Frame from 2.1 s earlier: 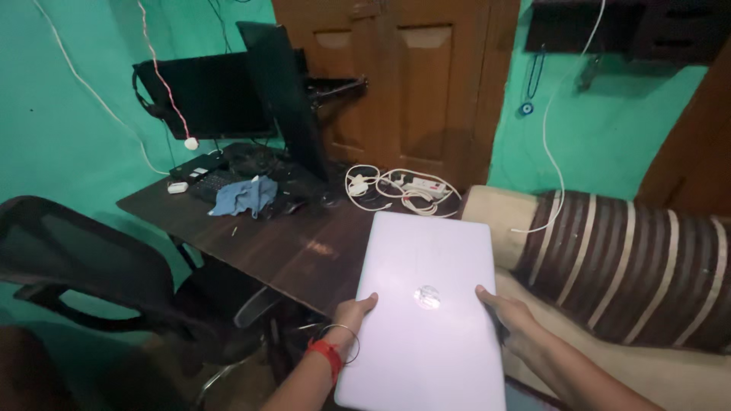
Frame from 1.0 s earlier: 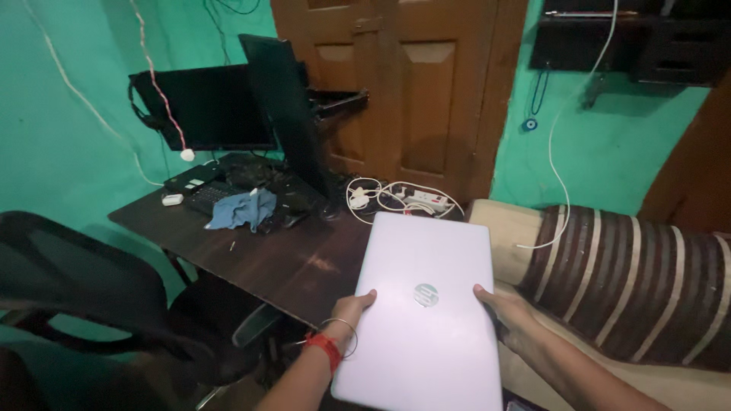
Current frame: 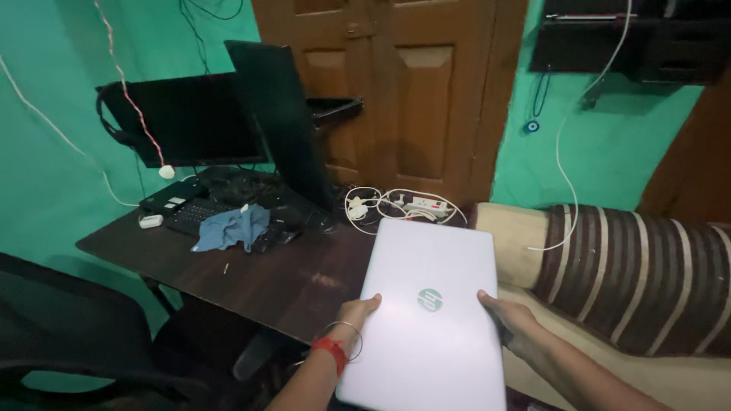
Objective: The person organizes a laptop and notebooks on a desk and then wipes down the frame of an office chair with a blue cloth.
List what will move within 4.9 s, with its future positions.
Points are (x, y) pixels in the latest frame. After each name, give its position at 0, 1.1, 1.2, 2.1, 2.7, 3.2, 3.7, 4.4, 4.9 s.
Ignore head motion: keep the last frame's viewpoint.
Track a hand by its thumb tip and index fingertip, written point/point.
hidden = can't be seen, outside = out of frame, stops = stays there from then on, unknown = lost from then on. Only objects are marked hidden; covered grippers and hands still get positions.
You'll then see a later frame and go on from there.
silver HP laptop: (428, 303) (403, 268) (398, 268) (375, 249) (370, 254) (372, 264) (376, 267) (381, 278) (377, 279)
left hand: (380, 296)/(378, 309) (359, 260)/(355, 274) (355, 259)/(351, 273) (338, 242)/(337, 254) (336, 247)/(337, 258) (340, 260)/(341, 271) (347, 266)/(344, 280) (349, 278)/(344, 292) (345, 277)/(340, 291)
right hand: (480, 294)/(478, 309) (447, 262)/(446, 276) (443, 263)/(445, 277) (403, 246)/(409, 256) (398, 256)/(399, 255) (400, 266)/(402, 265) (400, 267)/(403, 269) (407, 279)/(410, 279) (403, 280)/(409, 283)

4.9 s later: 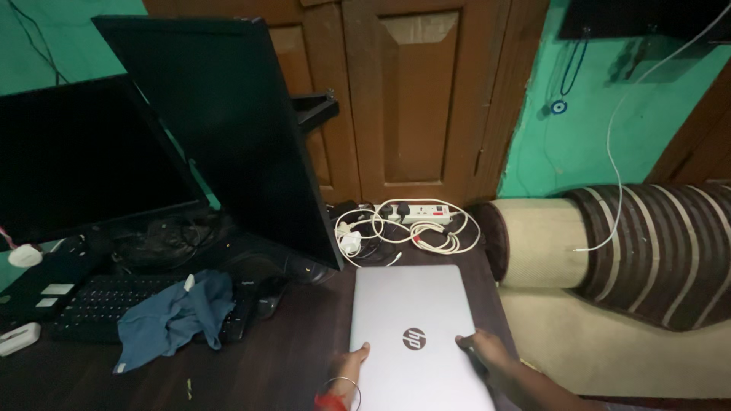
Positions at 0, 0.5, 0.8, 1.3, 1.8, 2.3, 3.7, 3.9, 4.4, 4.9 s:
silver HP laptop: (413, 340) (412, 340) (412, 333) stops
left hand: (366, 345)/(359, 362) (366, 342)/(358, 358) (368, 335)/(351, 351) (368, 333)/(351, 340) (370, 334)/(350, 337) (371, 332)/(352, 336) (379, 347)/(342, 330) (390, 362)/(346, 335) (400, 408)/(337, 349) outside/(342, 350)
right hand: (457, 340)/(460, 339) (455, 341)/(458, 343) (457, 328)/(453, 329) (456, 325)/(464, 319) (455, 324)/(470, 317) (455, 322)/(470, 315) (452, 346)/(473, 318) (445, 361)/(468, 327) outside/(477, 342) outside/(472, 344)

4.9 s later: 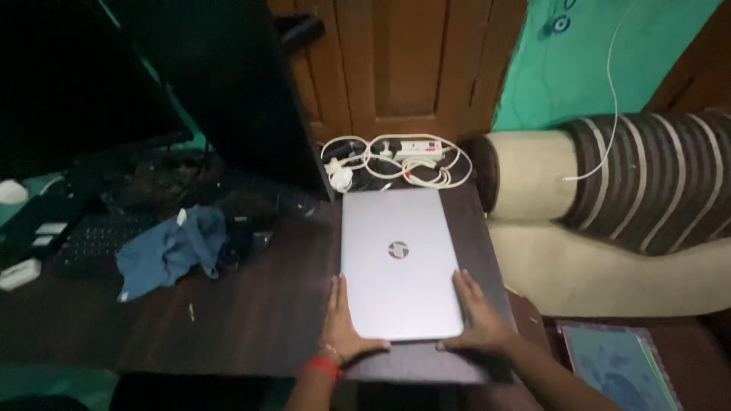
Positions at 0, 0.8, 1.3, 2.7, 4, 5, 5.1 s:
left hand: (389, 347)/(335, 275) (394, 345)/(354, 285) (395, 342)/(353, 287) (395, 331)/(350, 271) (396, 301)/(348, 245) (406, 311)/(349, 255) (409, 313)/(350, 258)
right hand: (441, 349)/(458, 269) (439, 345)/(458, 276) (440, 347)/(462, 272) (432, 337)/(454, 265) (429, 324)/(455, 256) (438, 332)/(462, 255) (440, 333)/(463, 256)

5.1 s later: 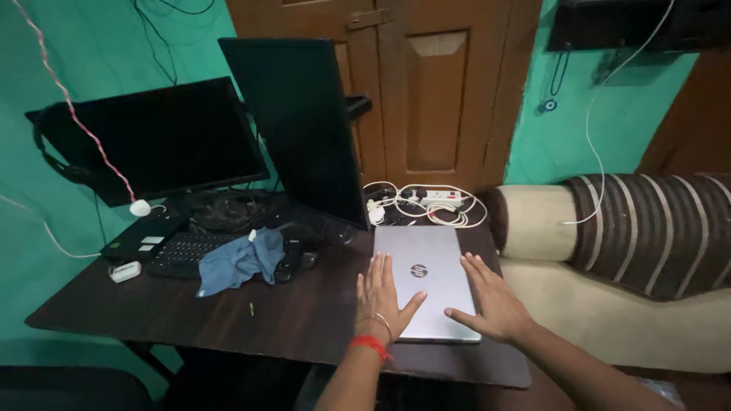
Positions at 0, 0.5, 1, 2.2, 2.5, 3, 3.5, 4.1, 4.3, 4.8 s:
left hand: (425, 294)/(384, 253) (427, 290)/(378, 259) (433, 289)/(385, 258) (398, 271)/(360, 247) (399, 262)/(362, 243) (393, 248)/(359, 239) (394, 241)/(365, 233) (403, 257)/(377, 262) (405, 257)/(376, 263) (408, 242)/(384, 249)
right hand: (449, 313)/(467, 258) (455, 318)/(469, 261) (462, 317)/(477, 259) (451, 297)/(470, 250) (454, 290)/(470, 245) (464, 273)/(476, 232) (454, 262)/(472, 226) (455, 283)/(477, 261) (452, 281)/(473, 262) (455, 286)/(465, 295)

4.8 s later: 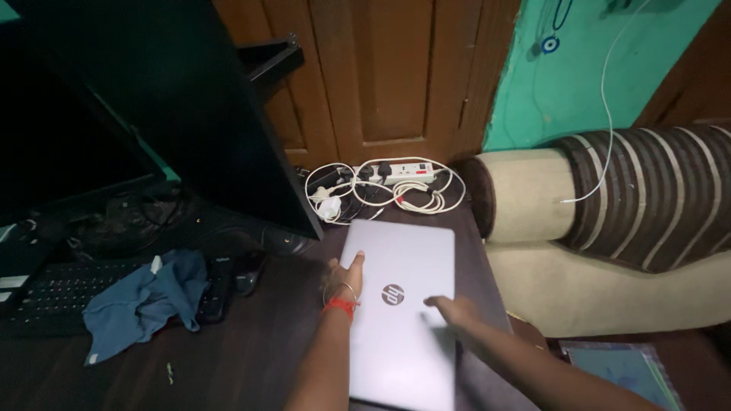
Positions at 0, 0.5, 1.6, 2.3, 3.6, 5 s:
silver HP laptop: (393, 297) (393, 302) (384, 303) (376, 280) (382, 269) (383, 266)
left hand: (363, 254)/(333, 260) (414, 270)/(369, 244) (400, 393)/(380, 303) (341, 350)/(375, 293) (361, 318)/(384, 279) (362, 297)/(366, 274)
right hand: (427, 303)/(440, 308) (438, 356)/(442, 358) (432, 343)/(437, 271) (441, 354)/(437, 294) (451, 319)/(440, 273) (453, 323)/(423, 273)

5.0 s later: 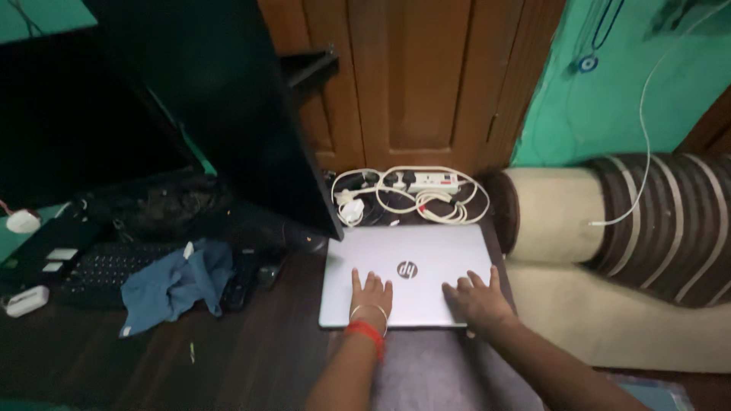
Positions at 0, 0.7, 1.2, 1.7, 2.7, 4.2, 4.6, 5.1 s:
left hand: (384, 301)/(389, 278) (382, 301)/(389, 281) (375, 325)/(386, 286) (415, 319)/(396, 267) (449, 299)/(431, 250) (462, 342)/(454, 282) (445, 342)/(441, 280) (422, 326)/(410, 261)
right hand: (473, 334)/(446, 282) (476, 337)/(448, 287) (471, 338)/(449, 294) (473, 327)/(482, 286) (510, 322)/(524, 278) (540, 331)/(541, 276) (527, 326)/(531, 272) (493, 323)/(499, 269)

